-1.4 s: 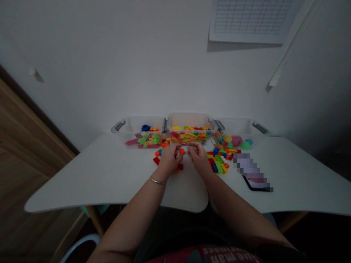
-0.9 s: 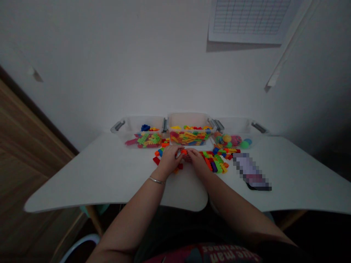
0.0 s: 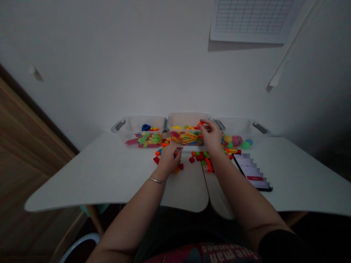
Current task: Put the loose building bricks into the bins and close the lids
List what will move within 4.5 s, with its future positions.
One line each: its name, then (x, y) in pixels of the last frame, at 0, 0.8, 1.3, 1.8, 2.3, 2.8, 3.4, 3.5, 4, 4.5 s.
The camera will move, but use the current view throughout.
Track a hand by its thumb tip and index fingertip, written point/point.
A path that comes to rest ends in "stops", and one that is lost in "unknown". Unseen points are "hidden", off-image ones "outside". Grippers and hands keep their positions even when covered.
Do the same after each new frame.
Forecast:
small red brick: (194, 154) (194, 154) (194, 154) hidden hidden hidden (196, 148) (194, 148) (187, 151) (187, 148)
right hand: (200, 126)/(199, 123) (196, 130)/(196, 134) (199, 133)/(194, 134) (190, 160)/(189, 156) (192, 160)/(188, 157) (189, 162)/(183, 160) (196, 149)/(197, 146) (194, 149)/(197, 146) (188, 152)/(190, 151) (188, 149)/(189, 146)

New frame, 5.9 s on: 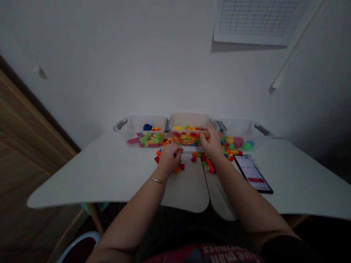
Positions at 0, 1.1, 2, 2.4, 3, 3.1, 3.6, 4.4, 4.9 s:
small red brick: (194, 159) (194, 155) (187, 153) (191, 146) (197, 129) (198, 130) (197, 129) hidden hidden
left hand: (180, 151)/(182, 152) (182, 152)/(184, 151) (185, 155)/(184, 155) (184, 152)/(184, 153) (174, 147)/(176, 147) stops
right hand: (200, 133)/(196, 131) (192, 158)/(191, 154) (187, 157)/(188, 155) (193, 148)/(189, 144) (199, 131)/(198, 134) (198, 131)/(199, 136) (199, 129)/(197, 129) (181, 165)/(176, 160) (188, 161)/(184, 159)

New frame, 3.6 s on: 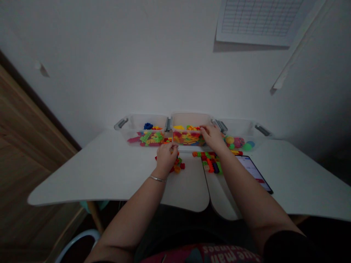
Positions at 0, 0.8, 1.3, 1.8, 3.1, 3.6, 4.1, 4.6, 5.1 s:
small lime green brick: hidden hidden hidden (194, 159) (189, 152) (191, 151) (205, 127) (201, 130) hidden
left hand: (175, 147)/(178, 147) (175, 146)/(178, 146) (177, 148)/(179, 147) (177, 148)/(180, 147) (188, 154)/(187, 151) (188, 154)/(188, 151) (185, 152)/(189, 150) (185, 152)/(189, 153) (177, 151)/(177, 149)
right hand: (201, 129)/(198, 129) (183, 164)/(177, 160) (189, 160)/(185, 159) (194, 161)/(195, 156) (190, 155)/(188, 151) (191, 154)/(191, 151) (207, 128)/(203, 126) (202, 131)/(200, 130) (203, 147)/(201, 141)

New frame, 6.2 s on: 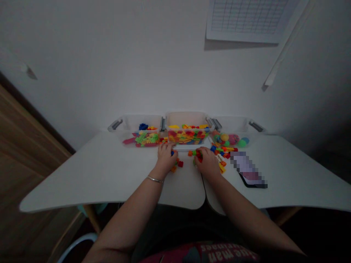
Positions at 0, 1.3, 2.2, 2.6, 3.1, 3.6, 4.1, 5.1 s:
bunch of multicolored bricks: (201, 159) (192, 162) (187, 162) stops
right hand: (197, 156)/(197, 150) (197, 157)/(196, 150) (199, 154)/(194, 149) (202, 160)/(199, 152) (200, 158)/(199, 151) (198, 157)/(198, 152) (200, 152)/(198, 152) (208, 155)/(211, 146)

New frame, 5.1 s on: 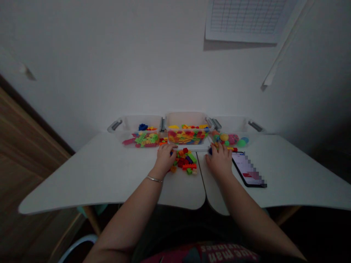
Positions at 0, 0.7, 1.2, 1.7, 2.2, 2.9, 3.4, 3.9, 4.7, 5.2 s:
blue brick: (210, 151) (203, 155) (197, 154) (201, 152) (194, 143) hidden hidden hidden hidden hidden
bunch of orange, red and blue bricks: hidden (223, 151) (223, 151) (223, 151) (223, 151) (221, 151) (220, 151) (218, 152) (213, 153) (205, 157)
right hand: (208, 155)/(211, 146) (204, 159)/(204, 155) (200, 159)/(197, 155) (200, 154)/(197, 149) (194, 143)/(192, 139) (205, 148)/(207, 144) (210, 152)/(214, 147) (215, 148)/(222, 148) (212, 154)/(215, 148) (202, 155)/(202, 151)

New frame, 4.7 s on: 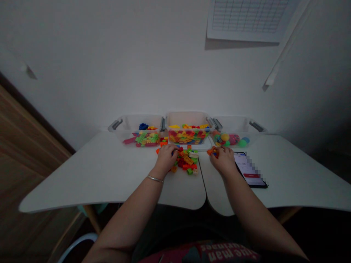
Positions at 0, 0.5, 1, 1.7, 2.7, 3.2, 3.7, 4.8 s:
bunch of orange, red and blue bricks: (214, 153) (206, 157) (207, 161) (206, 161) (206, 161) (206, 161) (206, 161) hidden
flat tan brick: hidden hidden hidden hidden (211, 149) (207, 129) hidden hidden
right hand: (213, 154)/(216, 148) (203, 155)/(203, 151) (213, 152)/(210, 148) (214, 155)/(208, 152) (214, 151)/(213, 150) (213, 131)/(211, 129) (200, 136)/(199, 128) (196, 153)/(194, 153)

